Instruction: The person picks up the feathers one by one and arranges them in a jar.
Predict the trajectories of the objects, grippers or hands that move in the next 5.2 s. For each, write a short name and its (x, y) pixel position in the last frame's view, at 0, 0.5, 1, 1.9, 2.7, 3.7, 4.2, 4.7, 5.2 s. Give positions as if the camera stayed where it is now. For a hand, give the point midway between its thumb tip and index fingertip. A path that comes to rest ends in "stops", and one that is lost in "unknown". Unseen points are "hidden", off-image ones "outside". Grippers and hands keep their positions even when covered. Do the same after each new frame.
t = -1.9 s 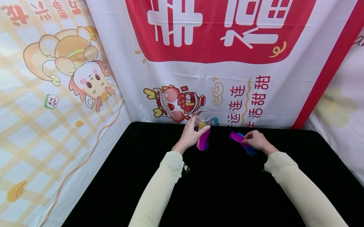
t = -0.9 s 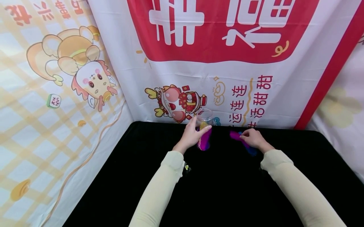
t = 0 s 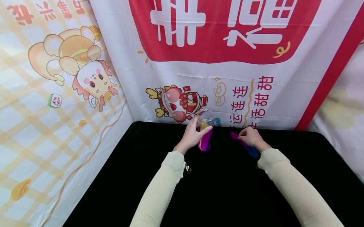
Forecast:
magenta feather: (238, 138) (239, 136) (237, 136) (235, 132) (231, 127) (229, 116) (227, 111) (226, 107) (222, 104)
right hand: (236, 137) (237, 135) (235, 136) (233, 132) (230, 127) (227, 116) (225, 111) (224, 107) (221, 103)

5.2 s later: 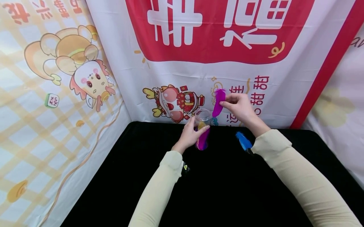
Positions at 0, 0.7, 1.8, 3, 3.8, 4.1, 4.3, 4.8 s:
magenta feather: (219, 103) (213, 101) (206, 108) (204, 115) (203, 139) stops
right hand: (218, 102) (211, 101) (205, 109) (203, 111) (205, 111) (207, 112) (210, 113) (214, 116)

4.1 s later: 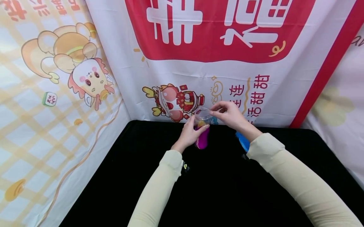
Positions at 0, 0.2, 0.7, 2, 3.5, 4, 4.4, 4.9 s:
right hand: (207, 111) (210, 113) (214, 115) (229, 124) (239, 133) (239, 135) (240, 136) (243, 135)

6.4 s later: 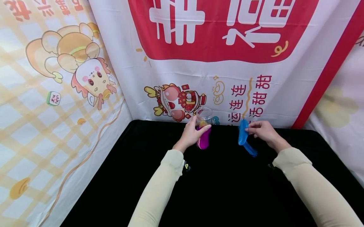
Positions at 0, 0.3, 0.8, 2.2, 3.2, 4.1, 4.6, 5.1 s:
light blue feather: (243, 132) (242, 130) (242, 127) (237, 119) (229, 110) (218, 104) (213, 101) (209, 106)
right hand: (243, 129) (241, 127) (241, 124) (237, 116) (229, 107) (218, 101) (214, 98) (209, 103)

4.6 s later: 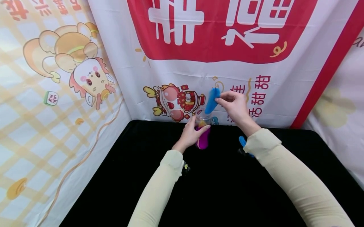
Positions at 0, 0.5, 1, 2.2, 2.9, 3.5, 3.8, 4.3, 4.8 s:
light blue feather: (212, 101) (208, 106) (207, 109) (204, 140) stops
right hand: (213, 98) (208, 103) (207, 106) (206, 109) (217, 116) (232, 127) (237, 131) (244, 140) (242, 143)

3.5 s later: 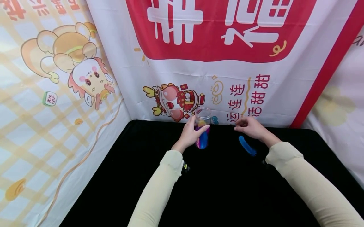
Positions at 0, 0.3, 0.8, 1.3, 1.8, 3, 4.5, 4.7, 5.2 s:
curved blue feather: (246, 146) (246, 146) (246, 146) (246, 146) (245, 146) (239, 132) (226, 105) (224, 101) (217, 97)
right hand: (231, 126) (237, 131) (243, 140) (242, 142) (241, 144) (238, 127) (229, 102) (226, 98) (219, 94)

